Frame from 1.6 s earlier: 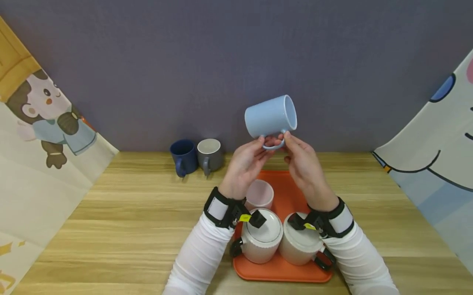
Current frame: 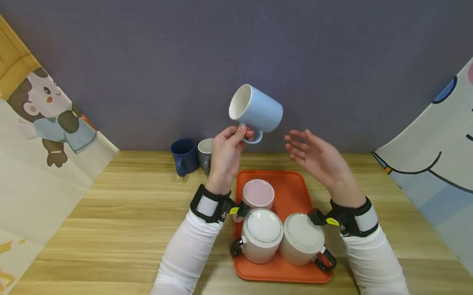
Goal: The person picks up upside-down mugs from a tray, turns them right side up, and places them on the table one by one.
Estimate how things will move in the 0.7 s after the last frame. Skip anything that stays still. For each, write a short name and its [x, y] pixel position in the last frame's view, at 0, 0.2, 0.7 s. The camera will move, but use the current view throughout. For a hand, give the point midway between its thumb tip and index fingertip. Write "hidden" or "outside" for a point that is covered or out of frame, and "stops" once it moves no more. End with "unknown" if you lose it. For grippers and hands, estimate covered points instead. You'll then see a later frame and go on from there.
light blue mug: [256, 109] [250, 111] [241, 122]
left hand: [248, 127] [244, 128] [237, 136]
right hand: [300, 132] [304, 137] [314, 142]

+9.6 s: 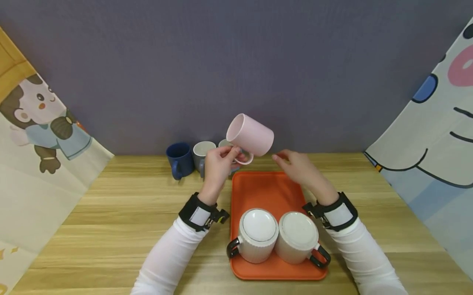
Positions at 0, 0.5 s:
pink mug: [250, 135] [250, 120]
left hand: [243, 150] [243, 137]

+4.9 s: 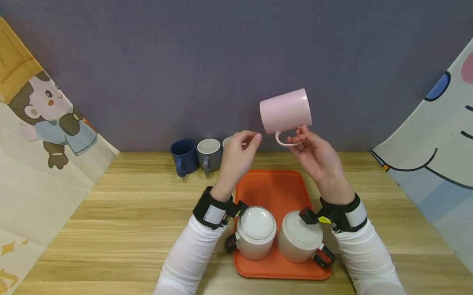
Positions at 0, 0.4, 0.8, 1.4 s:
left hand: [263, 136] [251, 137] [239, 143] [227, 152]

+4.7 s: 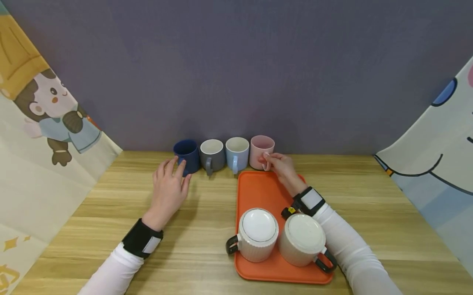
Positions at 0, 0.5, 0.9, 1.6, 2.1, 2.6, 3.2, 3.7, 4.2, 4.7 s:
left hand: [188, 169] [188, 170] [188, 170] [190, 172] [192, 173] [196, 171] [205, 168] [215, 169] [225, 171] [235, 172]
right hand: [266, 156] [265, 160] [265, 161] [273, 159] [295, 163] [305, 169] [312, 179] [316, 195] [319, 214] [330, 237]

